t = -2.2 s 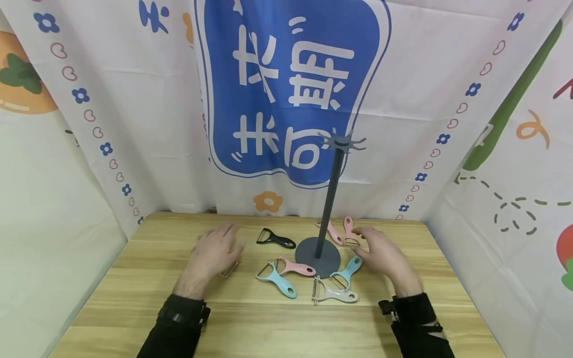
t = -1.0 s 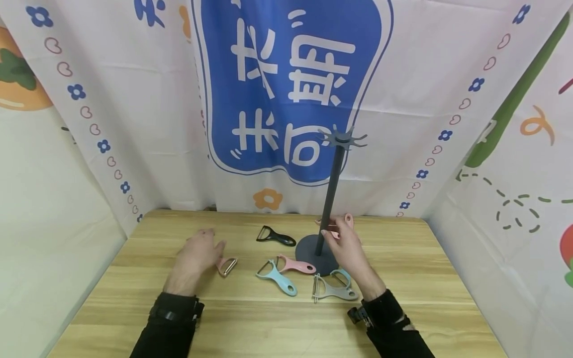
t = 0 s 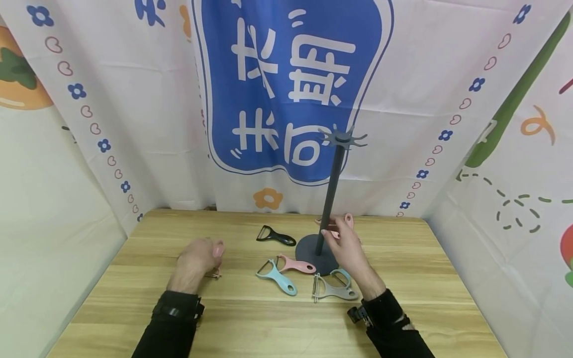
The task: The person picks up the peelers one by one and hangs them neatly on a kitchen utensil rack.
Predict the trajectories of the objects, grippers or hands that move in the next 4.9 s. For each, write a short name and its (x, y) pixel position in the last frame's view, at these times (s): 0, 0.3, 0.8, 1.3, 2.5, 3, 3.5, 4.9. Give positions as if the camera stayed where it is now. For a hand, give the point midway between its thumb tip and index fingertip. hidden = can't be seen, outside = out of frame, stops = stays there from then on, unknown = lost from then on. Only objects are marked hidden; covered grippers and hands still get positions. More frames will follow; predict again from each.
pink peeler: (217, 257) (219, 253) (220, 253) (222, 258) (228, 237) (231, 233) (233, 229) (258, 203)
left hand: (211, 257) (216, 250) (216, 251) (212, 255) (221, 237) (223, 233) (225, 230) (251, 204)

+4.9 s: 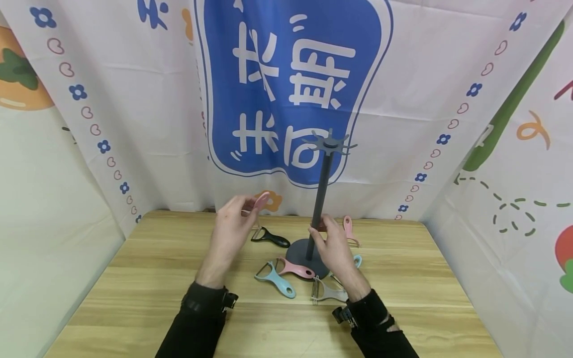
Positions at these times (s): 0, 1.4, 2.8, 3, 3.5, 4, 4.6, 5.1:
pink peeler: (258, 205) (289, 172) (314, 139) (318, 138) (323, 141) (325, 149) (325, 157) (324, 159)
left hand: (251, 206) (281, 170) (305, 140) (308, 140) (314, 141) (314, 148) (313, 157) (305, 164)

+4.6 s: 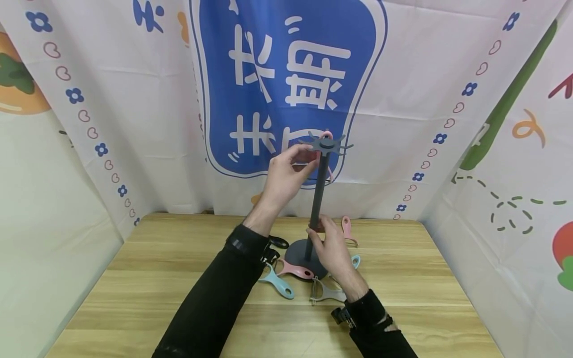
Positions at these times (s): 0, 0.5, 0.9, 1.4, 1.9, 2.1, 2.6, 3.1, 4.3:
left hand: (310, 157) (302, 165) (294, 172) (288, 184) (283, 198) (281, 203) (277, 213) (276, 226) (271, 240)

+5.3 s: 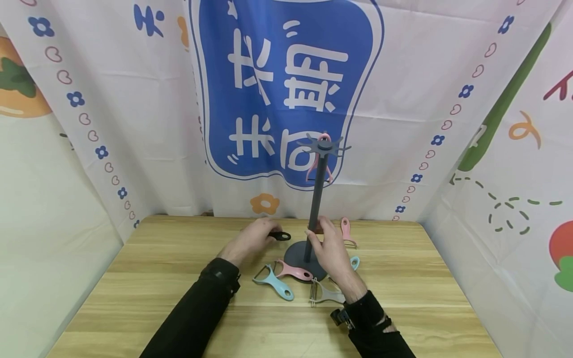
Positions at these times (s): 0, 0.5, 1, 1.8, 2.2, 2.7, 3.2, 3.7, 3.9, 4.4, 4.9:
black peeler: (273, 235) (273, 227) (273, 217) (276, 198) (278, 189) (282, 179) (288, 169) (290, 163) (290, 160) (294, 154) (300, 153)
left hand: (271, 235) (271, 228) (272, 217) (274, 197) (276, 188) (280, 179) (283, 169) (285, 159) (286, 154) (289, 146) (294, 145)

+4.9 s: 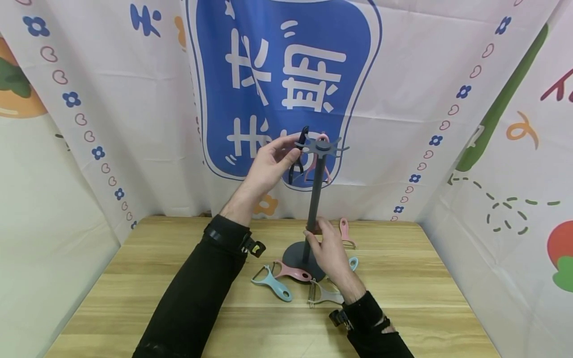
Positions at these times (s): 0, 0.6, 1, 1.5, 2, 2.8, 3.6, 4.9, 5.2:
left hand: (292, 146) (296, 154) (297, 156) (291, 161) (282, 178) (277, 209) (276, 243) (271, 286) (270, 287)

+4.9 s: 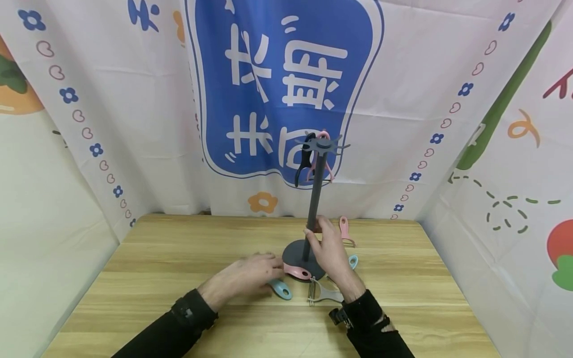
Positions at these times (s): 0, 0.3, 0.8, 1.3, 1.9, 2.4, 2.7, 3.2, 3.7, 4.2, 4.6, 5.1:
light blue peeler: (276, 284) (276, 284) (274, 288) (273, 288) (273, 278) (272, 269) (273, 263) (274, 249) (274, 234) (273, 221) (274, 210) (276, 194)
left hand: (271, 284) (269, 285) (266, 286) (266, 287) (266, 278) (265, 270) (266, 264) (268, 251) (267, 235) (268, 222) (268, 210) (268, 193)

